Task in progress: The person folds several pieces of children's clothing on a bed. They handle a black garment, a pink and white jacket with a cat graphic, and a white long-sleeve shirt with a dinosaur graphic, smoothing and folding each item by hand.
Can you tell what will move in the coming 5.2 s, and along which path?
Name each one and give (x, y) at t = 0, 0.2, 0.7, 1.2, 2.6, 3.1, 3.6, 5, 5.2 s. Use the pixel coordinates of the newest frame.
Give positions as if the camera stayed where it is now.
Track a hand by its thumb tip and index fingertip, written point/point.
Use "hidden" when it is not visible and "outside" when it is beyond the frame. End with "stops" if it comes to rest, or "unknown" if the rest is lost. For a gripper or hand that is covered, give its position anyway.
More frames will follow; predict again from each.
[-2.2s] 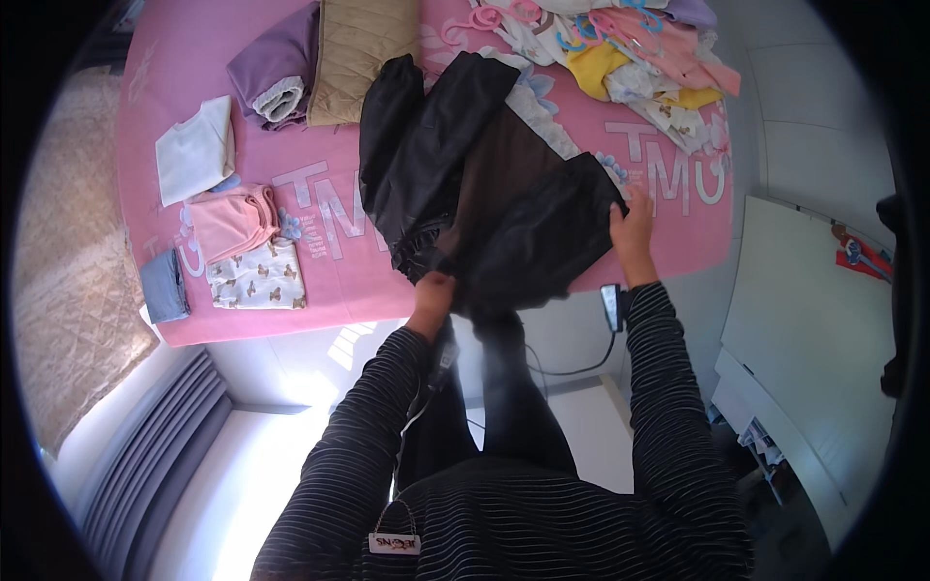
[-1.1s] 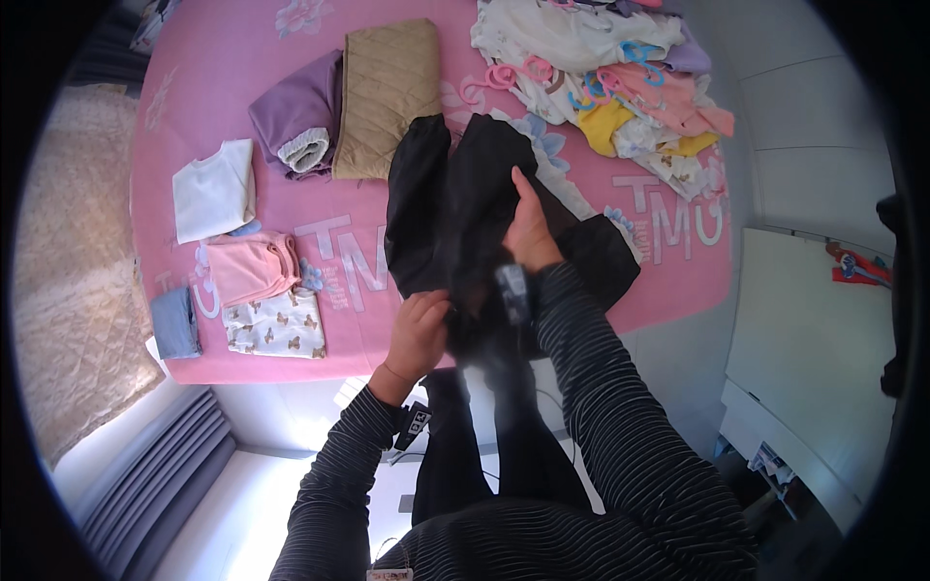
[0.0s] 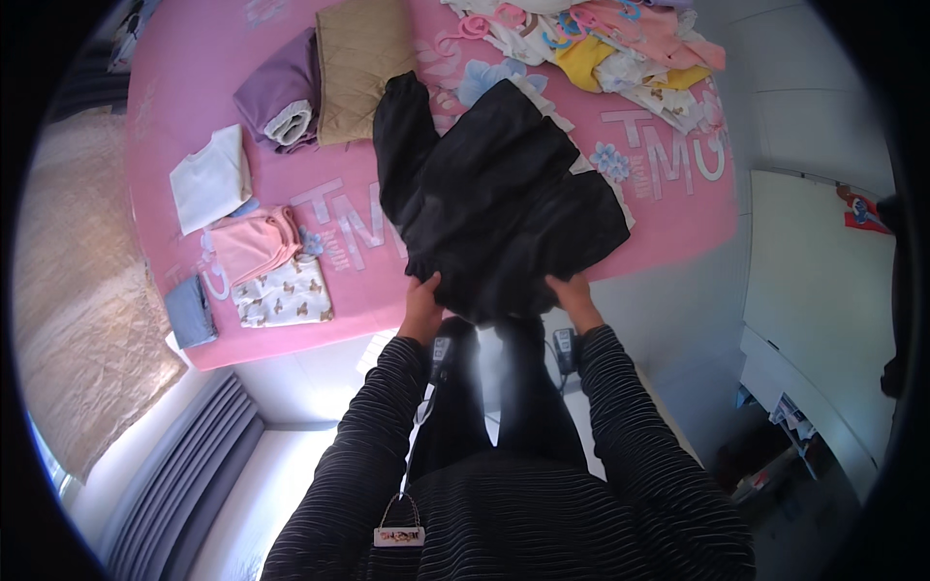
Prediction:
black garment: (497, 211) (482, 209) (341, 307) (480, 391) (545, 305) (496, 353) (530, 284) (534, 291) (538, 303)
left hand: (437, 271)/(436, 263) (400, 241)/(394, 219) outside outside (358, 505)/(344, 501) (328, 577)/(318, 574) (309, 474)/(302, 461) (334, 410)/(357, 398) (352, 415)/(386, 397)
right hand: (547, 276)/(560, 265) (540, 275)/(538, 273) (635, 421)/(679, 411) (507, 504)/(482, 495) (708, 444)/(719, 442) (647, 398)/(647, 395) (709, 357)/(709, 349) (697, 366)/(700, 358) (693, 365)/(696, 353)

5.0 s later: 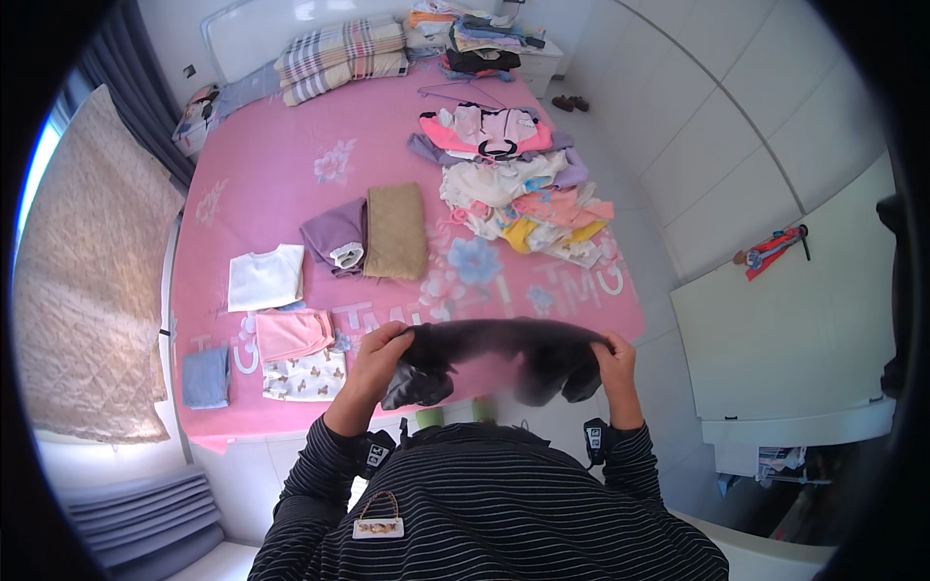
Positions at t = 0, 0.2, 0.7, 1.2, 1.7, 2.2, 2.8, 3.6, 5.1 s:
black garment: (497, 346) (501, 356) (523, 315) (487, 323) stops
pink jacket with cat graphic: (487, 129) (487, 129) (487, 129) (487, 129) (487, 129) (485, 130) (526, 152) (459, 317) (386, 328)
white wire hanger: hidden hidden hidden hidden (495, 158) (494, 153) (585, 106) (544, 271) (394, 152)
left hand: (409, 335)/(419, 336) (419, 335)/(434, 335) (437, 263)/(440, 263) (370, 463)/(374, 468) (398, 512)/(397, 516) (399, 552)/(395, 556) (354, 396)/(347, 396) (331, 236)/(334, 220) (336, 306)/(336, 293)
right hand: (591, 342)/(592, 339) (591, 344)/(591, 340) (602, 246)/(603, 243) (501, 181)/(500, 181) (502, 158)/(498, 160) (499, 156)/(496, 158) (641, 98)/(639, 113) (576, 217)/(585, 236) (470, 258)/(466, 238)

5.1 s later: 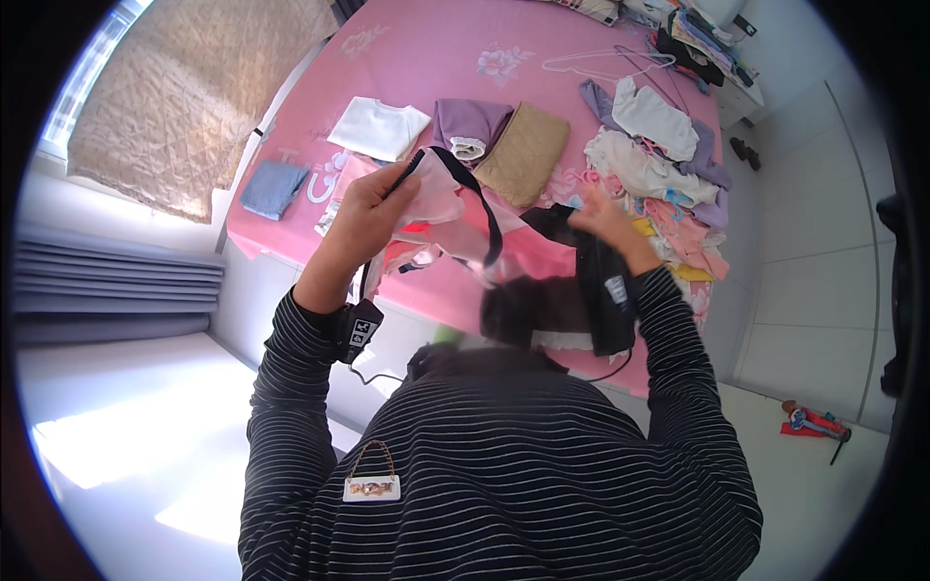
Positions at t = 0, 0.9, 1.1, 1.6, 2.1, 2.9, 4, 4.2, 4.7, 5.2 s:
black garment: (559, 298) (559, 298) (559, 298) (593, 297) (586, 299) (621, 308) stops
pink jacket with cat graphic: (458, 232) (473, 210) (485, 209) (494, 227) (497, 228) (506, 272) (493, 252) (482, 243) (477, 240) (485, 252)
left hand: (417, 183)/(426, 171) (348, 101)/(344, 88) (426, 154)/(414, 123) (473, 273)/(475, 285) (472, 265)/(469, 260) (488, 252)/(486, 244) (490, 229)/(486, 218) (475, 267)/(464, 261) (476, 275)/(469, 281) (474, 296)/(464, 290)
right hand: (577, 220)/(585, 200) (616, 161)/(616, 168) (611, 184)/(616, 187) (535, 326)/(541, 330) (581, 329)/(588, 327) (526, 329)/(527, 327) (497, 349)/(500, 346) (493, 340)/(502, 342) (484, 319)/(495, 311) (532, 312)/(535, 307)

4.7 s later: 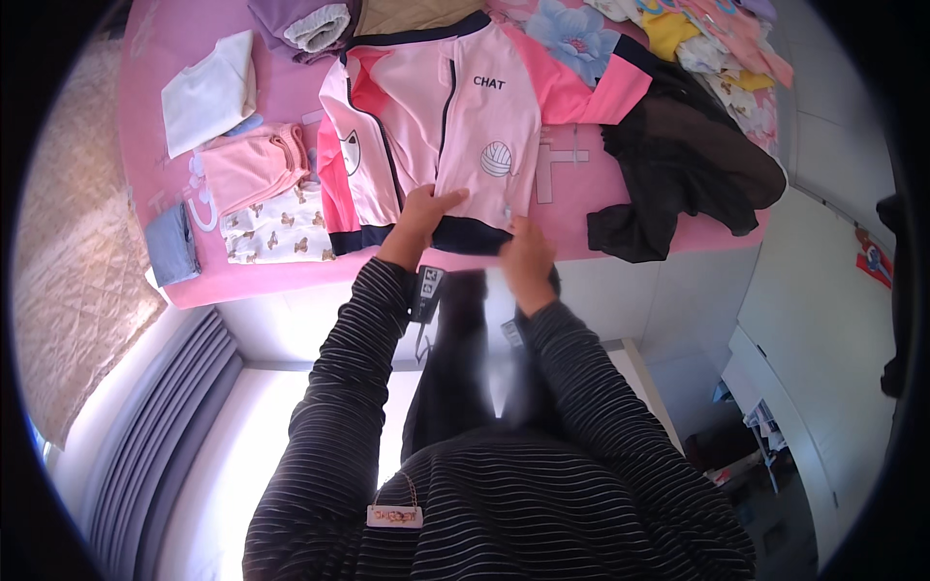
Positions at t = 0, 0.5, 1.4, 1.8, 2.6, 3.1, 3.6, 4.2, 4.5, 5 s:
pink jacket with cat graphic: (436, 138) (456, 142) (464, 146) (459, 141) (477, 137) (491, 139) (495, 127) (467, 138) (477, 146) (490, 140)
left hand: (463, 190)/(457, 195) (474, 209)/(457, 206) (479, 195)/(463, 211) (475, 185)/(461, 207) (477, 168)/(474, 158) (533, 129)/(551, 129) (557, 123)/(568, 109) (487, 178)/(468, 160) (496, 105)/(477, 105) (479, 86)/(470, 78)
right hand: (505, 238)/(514, 220) (569, 206)/(569, 196) outside (560, 191)/(567, 176) (541, 253)/(545, 248) (540, 241)/(533, 244) (542, 249)/(536, 250) (553, 179)/(555, 163) (560, 180)/(562, 168) (533, 104)/(532, 75)

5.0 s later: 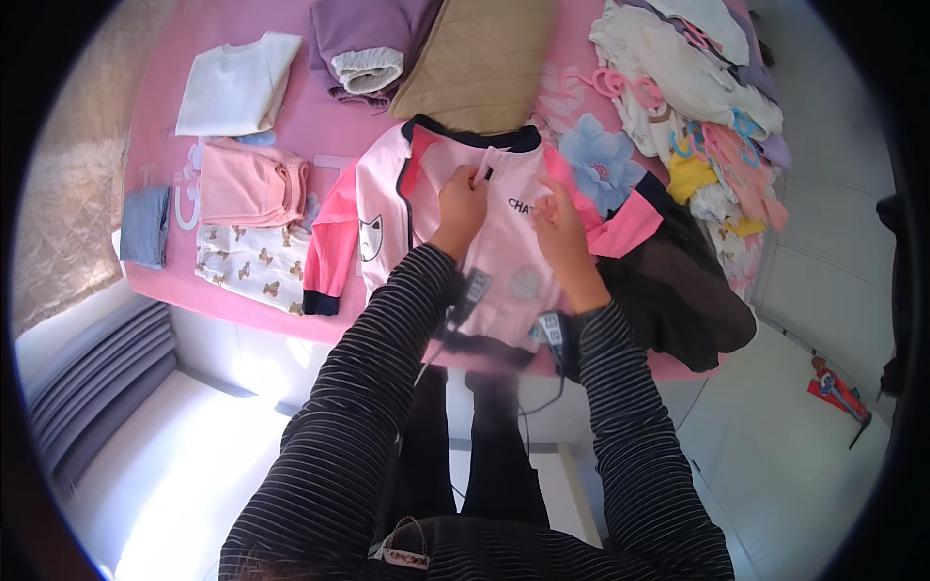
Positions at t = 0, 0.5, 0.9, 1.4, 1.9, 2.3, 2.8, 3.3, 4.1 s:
pink jacket with cat graphic: (480, 240) (454, 246) (444, 248) (477, 243) (483, 247) (454, 263) (450, 260) (464, 256) (476, 255)
left hand: (486, 181)/(480, 170) (415, 306)/(394, 290) (388, 306)/(382, 293) (451, 319)/(440, 297) (423, 331)/(423, 318) (417, 354)/(415, 355) (340, 261)/(330, 249) (300, 275)/(277, 244) (389, 278)/(390, 280)
right hand: (532, 215)/(540, 185) (518, 234)/(517, 224) (396, 174)/(402, 176) (517, 193)/(518, 193) (519, 268)/(524, 265) (442, 156)/(426, 132) (434, 201)/(433, 166) (427, 198)/(435, 159) (487, 287)/(494, 279)

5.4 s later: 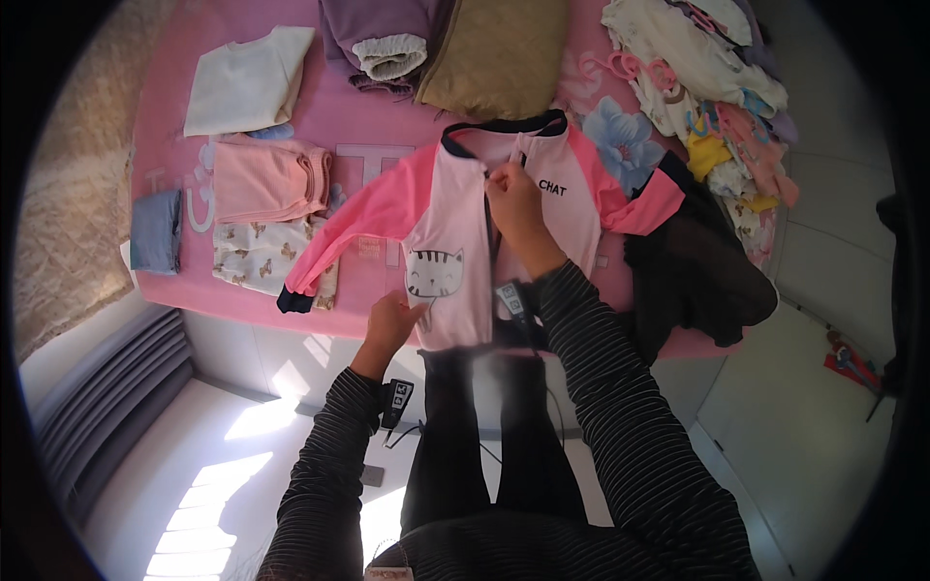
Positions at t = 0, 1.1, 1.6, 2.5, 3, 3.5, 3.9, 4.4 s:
pink jacket with cat graphic: (487, 232) (494, 241) (492, 240) (505, 253) (504, 250) (508, 258) (510, 263) (515, 250)
left hand: (425, 304)/(409, 307) (434, 339)/(435, 340) (439, 345)/(442, 339) (472, 191)/(481, 184) (486, 187)/(491, 180) (493, 192)/(493, 177) (495, 207)/(502, 174) (541, 237)/(543, 198)
right hand: (492, 181)/(499, 178) (535, 336)/(535, 343) (551, 339)/(551, 336) (511, 297)/(523, 266) (498, 293)/(507, 278) (502, 343)/(509, 336) (515, 360)/(518, 353) (614, 269)/(625, 253)

